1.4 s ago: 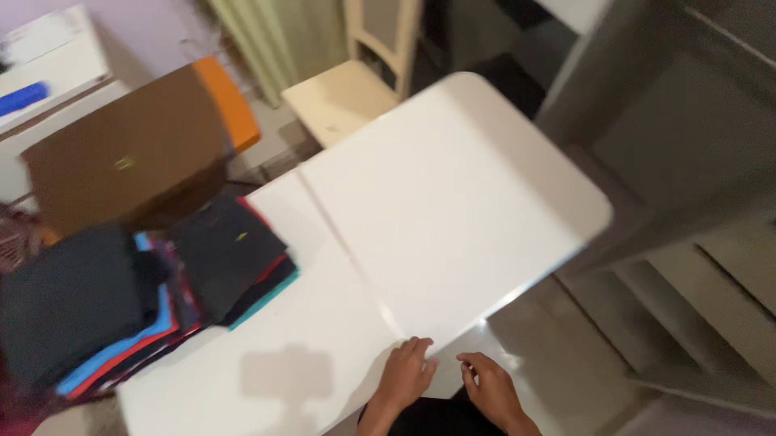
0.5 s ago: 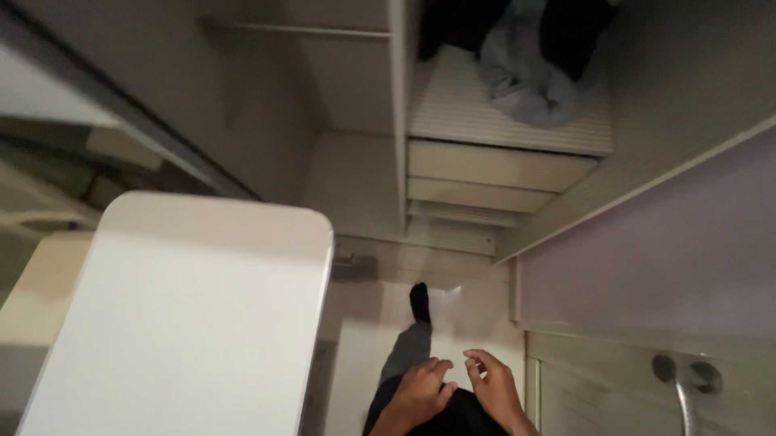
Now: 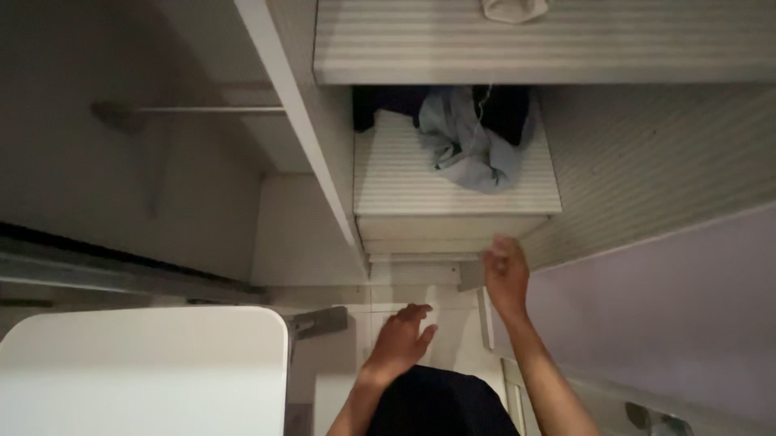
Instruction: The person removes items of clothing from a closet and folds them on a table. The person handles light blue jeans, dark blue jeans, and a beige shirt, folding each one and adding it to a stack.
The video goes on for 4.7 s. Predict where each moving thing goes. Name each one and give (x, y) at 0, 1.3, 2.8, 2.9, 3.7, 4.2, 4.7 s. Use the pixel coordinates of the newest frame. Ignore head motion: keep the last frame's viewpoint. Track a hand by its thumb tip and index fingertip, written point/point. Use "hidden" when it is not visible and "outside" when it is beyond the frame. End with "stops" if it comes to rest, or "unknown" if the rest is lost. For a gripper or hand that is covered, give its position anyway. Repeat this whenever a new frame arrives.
light blue jeans: (467, 145) (457, 193) outside outside outside outside outside
black garment: (504, 113) (532, 149) (469, 180) (469, 180) hidden hidden hidden
left hand: (433, 329)/(429, 311) (458, 266)/(441, 234) outside outside outside outside outside
right hand: (489, 253)/(497, 239) (485, 212)/(496, 189) (313, 409)/(312, 369) (297, 420)/(297, 380) outside outside outside

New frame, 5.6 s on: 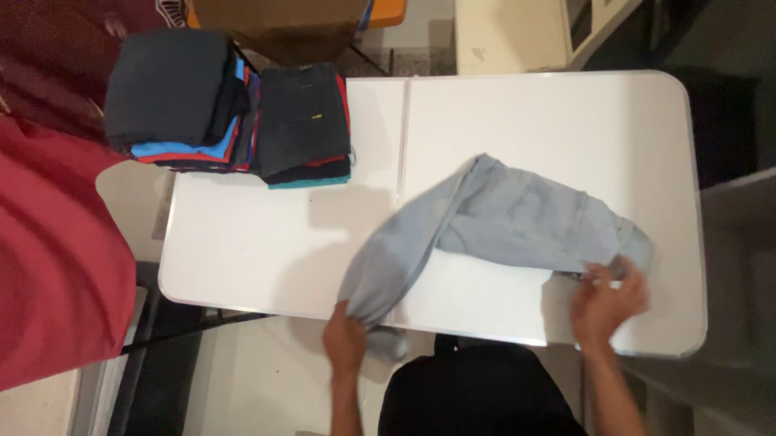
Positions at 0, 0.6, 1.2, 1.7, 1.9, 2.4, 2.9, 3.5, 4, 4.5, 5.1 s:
light blue jeans: (485, 216) (479, 281) (482, 254) (448, 238) (460, 237) (451, 237) (476, 238) (474, 239) (472, 232) (478, 246) (475, 247)
left hand: (351, 319)/(346, 301) (345, 272)/(327, 250) (300, 268)/(298, 257) (272, 226)/(242, 226) (282, 291)/(262, 252) (218, 211)/(196, 211) (313, 287)/(312, 262) (287, 340)/(287, 339) (322, 277)/(310, 260) (308, 273)/(287, 249) (301, 349)/(297, 334)
right hand: (593, 283)/(595, 270) (598, 219)/(602, 212) (510, 248)/(518, 223) (499, 258)/(509, 221) (516, 257)/(526, 220) (542, 270)/(558, 226) (535, 272)/(553, 251) (524, 264)/(551, 242) (506, 262)/(538, 234) (511, 287)/(537, 254) (636, 321)/(649, 328)

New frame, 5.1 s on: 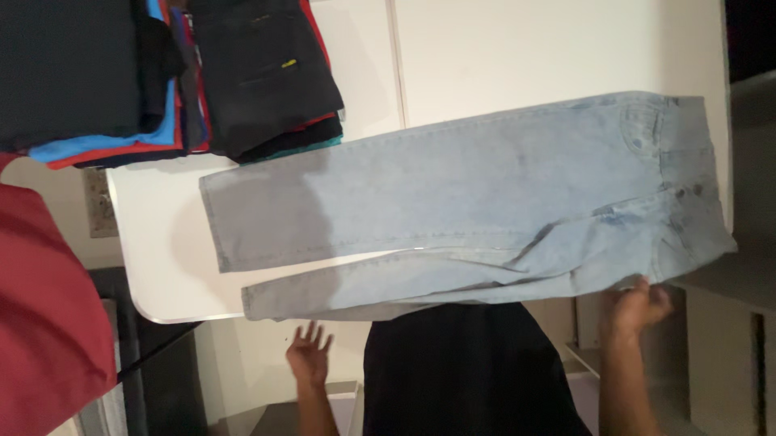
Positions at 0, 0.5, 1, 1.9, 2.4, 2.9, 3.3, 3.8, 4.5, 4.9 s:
light blue jeans: (473, 212) (473, 211) (479, 226) (462, 192) (455, 185) (454, 183) (453, 185) (457, 207) (461, 212) (455, 222)
left hand: (304, 338)/(297, 322) (257, 322)/(262, 303) (160, 329)/(171, 313) (237, 176)/(231, 169) (221, 154)/(213, 164) (234, 160)/(202, 150) (237, 220)/(224, 232) (231, 267)/(211, 267) (246, 263)/(226, 267) (234, 221)/(223, 225)
right hand: (643, 278)/(655, 282) (693, 259)/(681, 243) outside (700, 116)/(698, 124) (619, 139)/(625, 132) (607, 148)/(643, 124) (517, 254)/(539, 234) (541, 268)/(552, 261) (549, 282)/(558, 272) (481, 231)/(482, 218)

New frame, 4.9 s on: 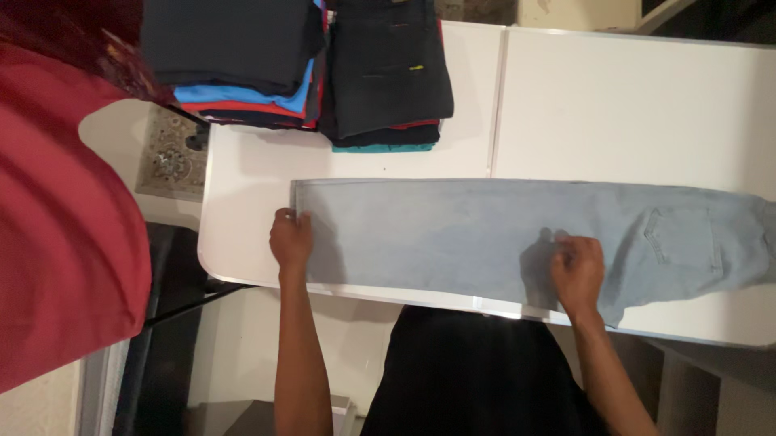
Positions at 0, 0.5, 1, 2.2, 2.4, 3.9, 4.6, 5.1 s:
light blue jeans: (527, 240) (505, 234) (516, 235) (499, 276) (507, 282) (550, 282) (535, 269) (527, 268)
left hand: (307, 211)/(293, 213) (284, 191)/(282, 188) (298, 205)/(294, 194) (418, 286)/(380, 278) (418, 289)/(378, 277) (672, 347)/(662, 296) (619, 256)/(601, 244) (591, 254)/(572, 253)
right hand: (560, 253)/(562, 240) (504, 244)/(520, 222) (518, 241)/(538, 216) (720, 260)/(725, 252) (745, 271)/(748, 263) (750, 277)/(763, 264) (634, 309)/(631, 291) (645, 287)/(655, 252)

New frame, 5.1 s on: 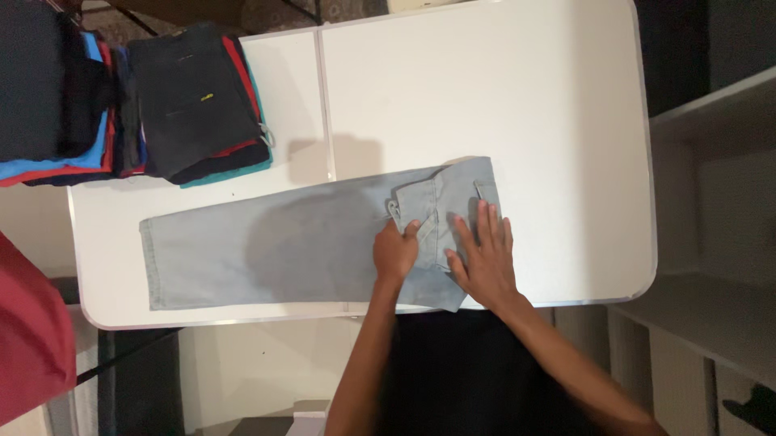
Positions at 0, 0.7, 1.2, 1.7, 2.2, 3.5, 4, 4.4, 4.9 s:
light blue jeans: (339, 242) (339, 237) (339, 228) (329, 216) (326, 217) (343, 232) (359, 232) (349, 224) (335, 213)
left hand: (417, 222)/(405, 223) (406, 230)/(395, 215) (386, 216)/(410, 220) (391, 226)/(404, 230) (373, 218)/(358, 201) (373, 223)/(350, 206) (398, 229)/(411, 232) (374, 221)/(395, 219) (337, 225)/(348, 207)
right hand: (449, 251)/(457, 216) (479, 226)/(506, 216) (399, 243)/(397, 219) (383, 239)/(385, 218) (380, 248)/(382, 223) (418, 227)/(438, 229) (353, 255)/(352, 230) (334, 260)/(338, 220) (330, 251)/(339, 215)

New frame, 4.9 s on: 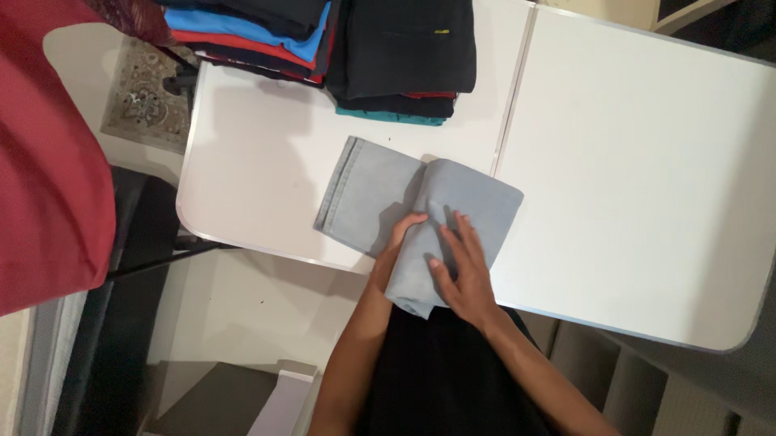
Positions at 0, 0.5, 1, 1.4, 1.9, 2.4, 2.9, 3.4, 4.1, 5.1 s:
light blue jeans: (430, 220) (426, 222) (427, 224) (429, 229) (438, 230) (431, 228) (427, 229) (425, 232) (417, 220) (410, 192)
left hand: (427, 232)/(430, 213) (431, 209)/(407, 184) (411, 196)/(404, 195) (424, 214)/(408, 201) (425, 199)/(432, 202) (402, 188)/(439, 198) (422, 199)/(407, 205) (448, 223)/(424, 176) (406, 190)/(377, 179) (384, 212)/(380, 190)
right hand: (432, 261)/(442, 224) (434, 253)/(441, 219) (438, 256)/(442, 224) (464, 255)/(513, 234) (466, 268)/(468, 244) (416, 278)/(424, 237) (413, 276)/(434, 227) (434, 238)/(451, 203) (431, 250)/(474, 234) (418, 223)/(455, 195)

